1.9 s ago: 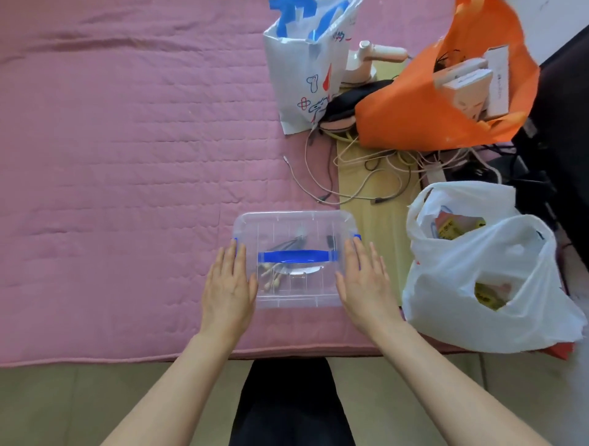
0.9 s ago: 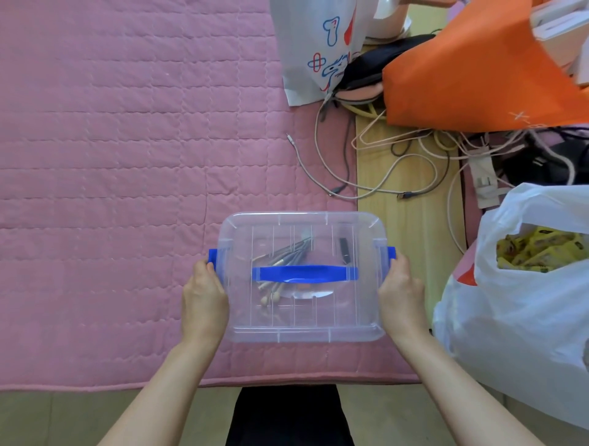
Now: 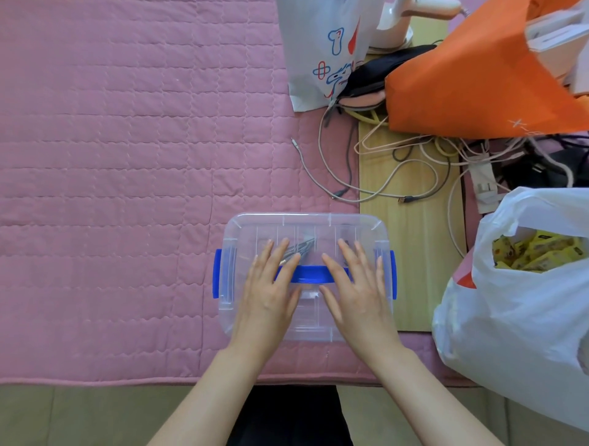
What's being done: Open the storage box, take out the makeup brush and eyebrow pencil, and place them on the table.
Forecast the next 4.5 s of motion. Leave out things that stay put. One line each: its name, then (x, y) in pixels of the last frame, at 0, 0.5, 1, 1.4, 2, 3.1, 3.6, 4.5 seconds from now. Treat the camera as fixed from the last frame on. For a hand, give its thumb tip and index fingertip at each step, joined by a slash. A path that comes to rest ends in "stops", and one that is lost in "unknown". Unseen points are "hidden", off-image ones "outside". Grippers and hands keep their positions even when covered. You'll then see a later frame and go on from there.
clear plastic lid with blue handle: (306, 274) (307, 270) (312, 160) (298, 156) (298, 173) stops
small black cosmetic tube: (347, 251) (347, 251) (347, 251) (347, 251) (347, 251) (347, 251) (347, 251) (323, 252)
left hand: (294, 287)/(295, 259) (298, 280)/(299, 261) (302, 171)/(299, 156) (288, 159)/(286, 149) (281, 172)/(287, 163) (276, 266)/(281, 254) (296, 286)/(307, 268) (293, 288)/(302, 281)
right hand: (325, 289)/(328, 259) (330, 282)/(332, 262) (335, 173)/(336, 155) (315, 160)/(314, 148) (314, 176)/(311, 163) (334, 278)/(337, 249) (338, 280)/(339, 256) (329, 261)/(321, 243)

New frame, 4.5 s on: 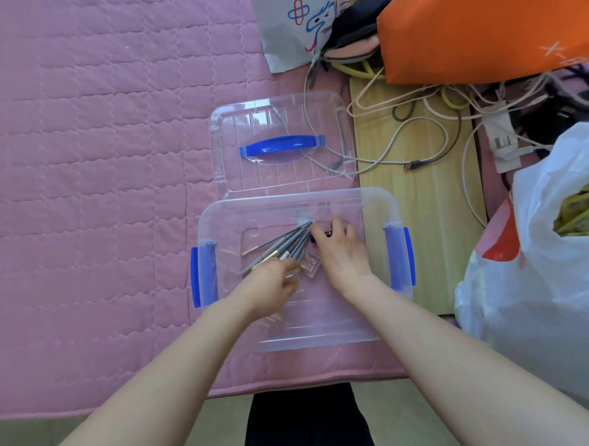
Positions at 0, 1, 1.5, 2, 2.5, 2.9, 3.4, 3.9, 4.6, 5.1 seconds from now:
gray eyebrow pencil: hidden hidden hidden (285, 236) (280, 237) (258, 247) outside hidden hidden hidden
white eyebrow pencil: hidden hidden hidden hidden (295, 274) (321, 270) (343, 399) hidden hidden hidden
left hand: (291, 281)/(301, 272) (266, 243)/(266, 244) (271, 248)/(266, 244) (266, 248)/(265, 241) (269, 258)/(263, 259) (263, 268)/(267, 269) outside unknown
right hand: (330, 245)/(318, 226) (296, 265)/(315, 246) (323, 256)/(325, 249) (287, 257)/(290, 256) (314, 269)/(313, 255) (337, 294)/(351, 290) outside unknown

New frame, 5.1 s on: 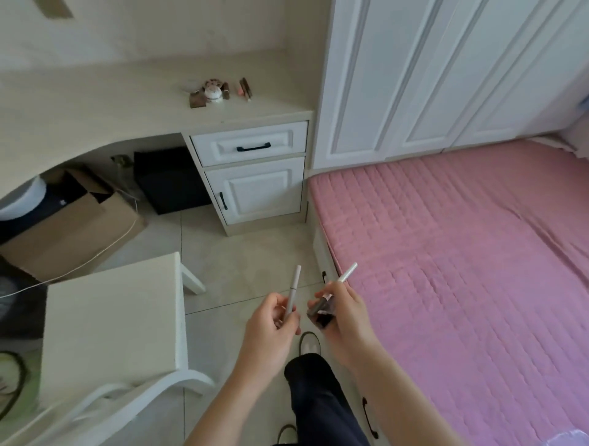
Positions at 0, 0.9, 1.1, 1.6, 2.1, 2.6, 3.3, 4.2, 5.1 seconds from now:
gray eyebrow pencil: (292, 294) (248, 142) (235, 123) (231, 95) (251, 81) (255, 93) (251, 93) stops
white eyebrow pencil: (338, 283) (282, 111) (268, 91) (262, 66) (267, 63) (264, 80) (259, 87) (267, 104) (255, 106)
small black cosmetic tube: (324, 320) (282, 146) (269, 123) (259, 92) (274, 83) (275, 86) (276, 91) hidden hidden
orange eyeshadow in clear square case: (280, 317) hidden hidden hidden hidden hidden hidden hidden (264, 93)
pink eyeshadow in clear square case: (319, 310) (277, 123) (262, 101) (253, 71) (264, 67) hidden hidden (278, 76) (258, 78)
left hand: (297, 311)/(295, 311) (252, 132)/(255, 133) (229, 103)/(242, 108) (229, 80)/(235, 79) (250, 68)/(249, 71) (253, 82)/(251, 90) (248, 84)/(248, 91) (270, 98)/(274, 95) (259, 97)/(260, 89)
right hand: (320, 295)/(321, 295) (270, 120)/(265, 126) (258, 99)/(256, 100) (252, 73)/(250, 73) (261, 68)/(262, 71) (264, 86)/(265, 84) (266, 82)/(264, 83) (281, 78)/(282, 82) (264, 80)/(263, 82)

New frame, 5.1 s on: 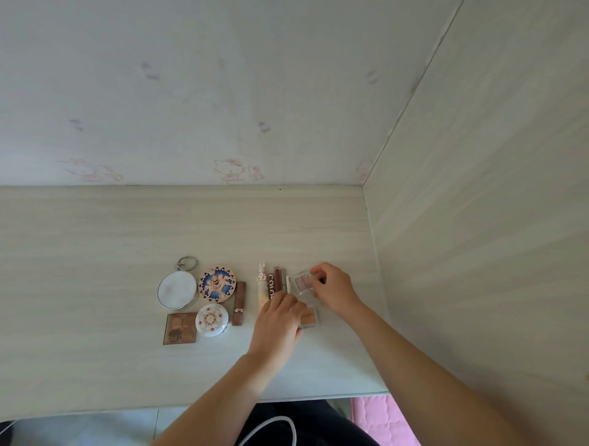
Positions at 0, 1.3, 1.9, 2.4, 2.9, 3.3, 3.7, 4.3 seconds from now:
left hand: (298, 335)/(304, 317) (293, 334)/(310, 316) outside outside unknown
right hand: (314, 276)/(312, 273) (336, 343)/(341, 323) outside outside unknown

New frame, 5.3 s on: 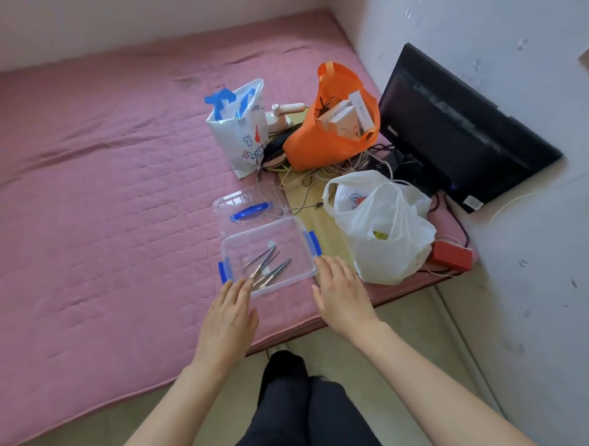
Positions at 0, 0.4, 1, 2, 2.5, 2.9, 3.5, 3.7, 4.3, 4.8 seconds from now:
bunch of gray makeup brushes with fluffy round tips: (273, 274) (273, 274) (272, 279) (268, 279) (269, 284) (261, 281) (259, 283) (260, 281) (251, 281) (241, 325)
bunch of gray makeup brushes with narrow tips: (262, 261) (262, 261) (259, 261) (281, 261) (277, 266) (277, 265) (270, 263) (274, 263) (273, 252) (269, 267)
left hand: (253, 308)/(248, 278) (266, 277)/(264, 267) (268, 281)/(263, 278) (254, 269)/(253, 264) (259, 269)/(252, 275) (266, 263)/(262, 273) (255, 270)/(258, 272) (256, 272)/(258, 269) (252, 270)/(255, 272) (241, 320)/(246, 307)
right hand: (313, 284)/(318, 256) (292, 258)/(290, 242) (273, 253)/(264, 248) (279, 256)/(286, 255) (285, 254)/(285, 252) (278, 261)/(281, 258) (265, 265)/(271, 260) (277, 260)/(277, 260) (275, 256)/(280, 260) (273, 274)/(274, 283)

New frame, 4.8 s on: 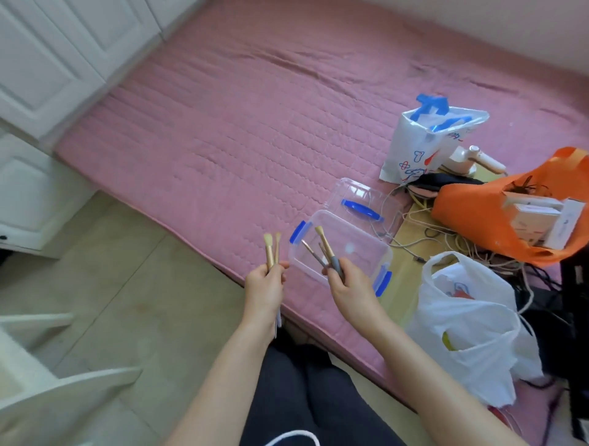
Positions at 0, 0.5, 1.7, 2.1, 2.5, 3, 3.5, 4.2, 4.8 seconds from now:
bunch of gray makeup brushes with fluffy round tips: (274, 274) (201, 303) outside outside outside outside outside outside outside
bunch of gray makeup brushes with narrow tips: (332, 260) (269, 268) outside outside outside outside outside outside outside
left hand: (278, 271)/(289, 267) (207, 293)/(215, 285) outside outside outside outside outside outside outside
right hand: (330, 267)/(324, 274) (268, 274)/(261, 283) outside outside outside outside outside outside outside

